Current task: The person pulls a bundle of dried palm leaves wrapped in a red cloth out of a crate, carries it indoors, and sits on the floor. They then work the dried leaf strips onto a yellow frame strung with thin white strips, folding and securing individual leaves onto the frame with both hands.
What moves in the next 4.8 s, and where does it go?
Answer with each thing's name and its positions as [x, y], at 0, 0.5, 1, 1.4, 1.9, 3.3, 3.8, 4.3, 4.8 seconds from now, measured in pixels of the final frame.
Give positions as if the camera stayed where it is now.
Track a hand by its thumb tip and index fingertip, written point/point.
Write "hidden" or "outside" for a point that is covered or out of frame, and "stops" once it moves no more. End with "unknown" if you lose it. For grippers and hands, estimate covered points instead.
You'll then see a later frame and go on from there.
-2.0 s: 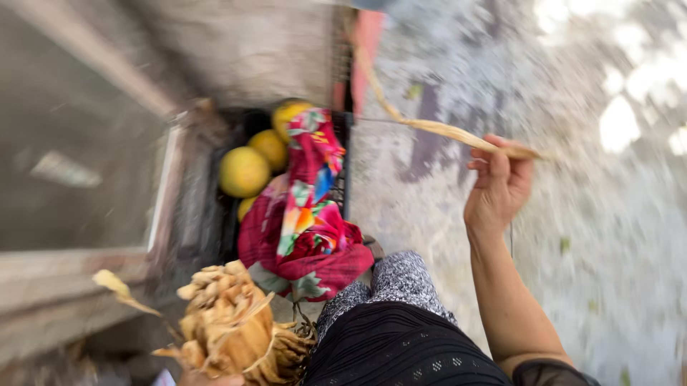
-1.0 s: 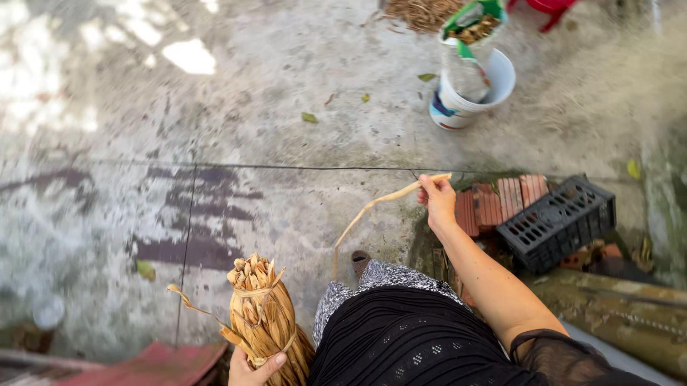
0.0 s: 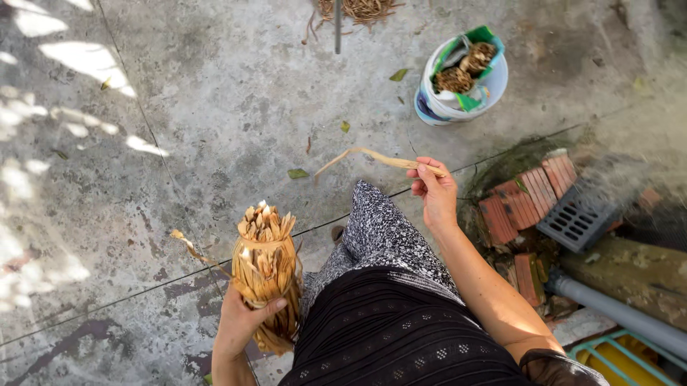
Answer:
tied bundle of dried leaves: [265, 273] [211, 95] outside outside outside outside outside outside outside
single dried leaf strip: [381, 158] [319, 18] outside [367, 5] outside outside outside hidden hidden
thin dried binding strip: [263, 242] [204, 77] hidden hidden hidden outside outside outside outside
left hand: [284, 301]/[264, 269] [238, 117]/[218, 103] outside outside outside outside outside outside outside
right hand: [422, 165]/[420, 159] outside outside outside outside outside outside outside outside

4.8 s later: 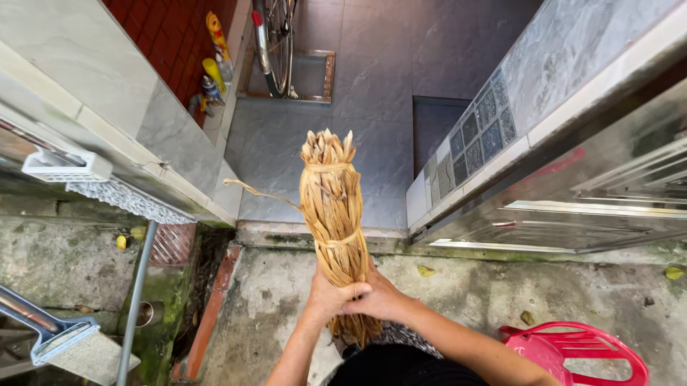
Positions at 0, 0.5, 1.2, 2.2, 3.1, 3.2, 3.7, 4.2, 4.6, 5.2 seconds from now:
tied bundle of dried leaves: [335, 225] [314, 146] [330, 113] [360, 10] outside outside outside outside outside outside
thin dried binding strip: [328, 167] [301, 80] [348, 67] outside outside outside outside outside outside outside
left hand: [366, 284]/[340, 244] [338, 178]/[323, 165] [334, 156]/[327, 132] [349, 37]/[342, 18] outside outside outside outside outside outside
right hand: [339, 312]/[339, 252] [329, 217]/[331, 161] [382, 46]/[382, 36] outside outside outside outside outside outside outside

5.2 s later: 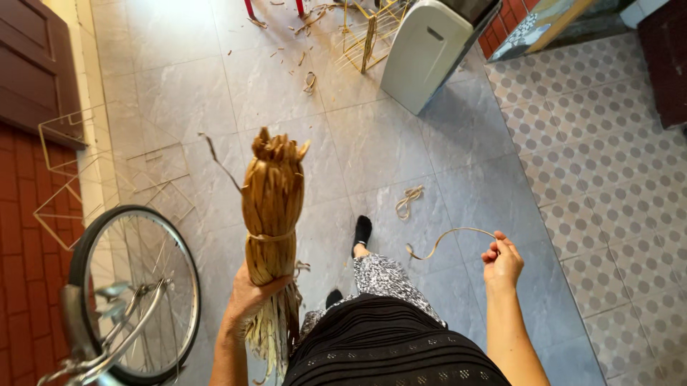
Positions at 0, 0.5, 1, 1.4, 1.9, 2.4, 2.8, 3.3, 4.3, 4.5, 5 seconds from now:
tied bundle of dried leaves: [272, 231] [215, 130] outside outside outside outside outside outside outside outside outside
thin dried binding strip: [449, 232] [391, 91] [367, 17] outside outside hidden hidden hidden hidden hidden hidden
left hand: [288, 279]/[278, 253] [259, 158]/[245, 151] [203, 21]/[180, 3] outside outside outside outside outside outside outside outside
right hand: [499, 237]/[497, 230] [438, 98]/[432, 94] [373, 21]/[372, 17] outside outside outside outside outside outside outside outside

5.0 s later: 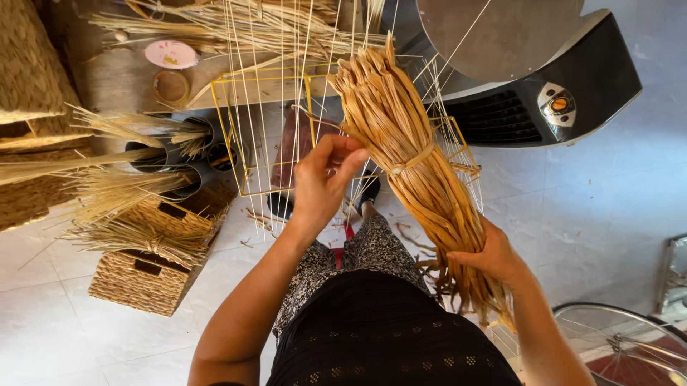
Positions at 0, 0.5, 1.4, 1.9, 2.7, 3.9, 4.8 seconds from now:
tied bundle of dried leaves: [413, 166] [436, 159] [472, 258] [455, 221] [430, 177] [467, 206] [467, 206]
left hand: [364, 154]/[355, 149] [417, 136]/[409, 132] [419, 251]/[416, 251] [427, 211]/[421, 224] [297, 283]/[297, 275] [260, 249]/[263, 243] [303, 281]/[309, 276]
right hand: [450, 255]/[460, 210] [474, 253]/[482, 213] [501, 316]/[510, 283] [472, 269]/[485, 247] [437, 213]/[467, 185] [428, 189]/[426, 182] [432, 220]/[438, 211]

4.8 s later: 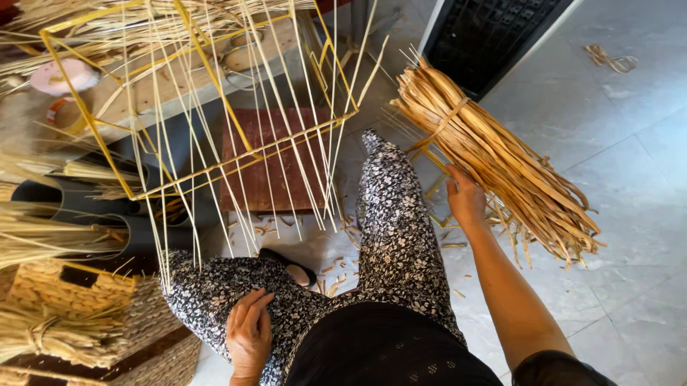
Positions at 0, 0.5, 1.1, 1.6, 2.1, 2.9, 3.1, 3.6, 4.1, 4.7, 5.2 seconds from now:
red plastic chair: [366, 201] [366, 201] [347, 258] [333, 279] [319, 252] [322, 248] stops
yellow frame strung with white strips: [215, 91] [215, 91] [215, 91] [215, 91] [215, 91] [224, 74] [232, 69] [241, 89] [245, 99] [241, 93] [240, 88]
metal scissors: [238, 77] [238, 77] [238, 77] [238, 77] [238, 77] [238, 77] [238, 77] [238, 77] [272, 59] [332, 26] outside
left hand: [261, 308]/[268, 295] [219, 311]/[225, 298] [210, 286]/[213, 272] [220, 299]/[223, 290] [203, 240]/[206, 228] [151, 181]/[147, 178] [166, 192]/[174, 186] [187, 211]/[193, 200] [191, 227]/[197, 218] [185, 215]/[193, 208] [206, 216]/[202, 210]
right hand: [449, 182]/[449, 165] [438, 193]/[436, 183] [340, 304]/[339, 297] [333, 308]/[335, 307] [304, 272]/[308, 264] [378, 125]/[368, 117] [342, 89]/[334, 79] [277, 88]/[272, 52] [282, 83]/[281, 70] [360, 57]/[353, 35] outside

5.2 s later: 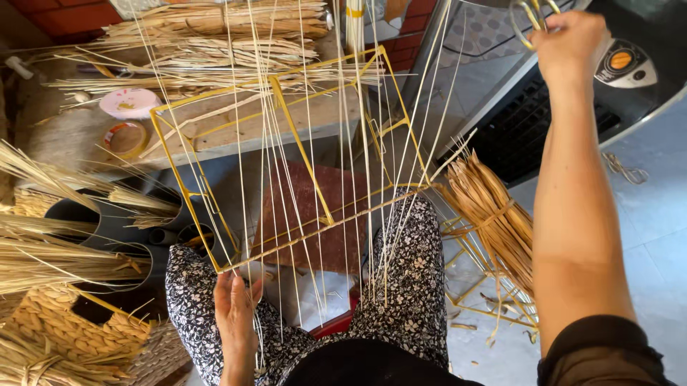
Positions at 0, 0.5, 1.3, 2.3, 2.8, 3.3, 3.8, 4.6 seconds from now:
metal scissors: [534, 19] [499, 13] hidden hidden hidden hidden hidden hidden
reddish-brown wooden stool: [311, 218] [311, 218] [311, 218] [311, 218] [311, 218] [306, 200] [305, 204] [305, 209]
left hand: [235, 280]/[228, 268] [267, 278]/[251, 268] [269, 267]/[277, 260] [243, 272]/[259, 259] [247, 270]/[254, 260] [275, 241]/[262, 236] [282, 257]/[259, 256] [287, 271]/[266, 267]
right hand: [535, 35]/[550, 22] [519, 7]/[527, 2] [396, 194]/[400, 181] [403, 219]/[406, 214] [371, 255]/[379, 239] [358, 252]/[367, 228] [358, 242]/[367, 217] [358, 236]/[374, 212]

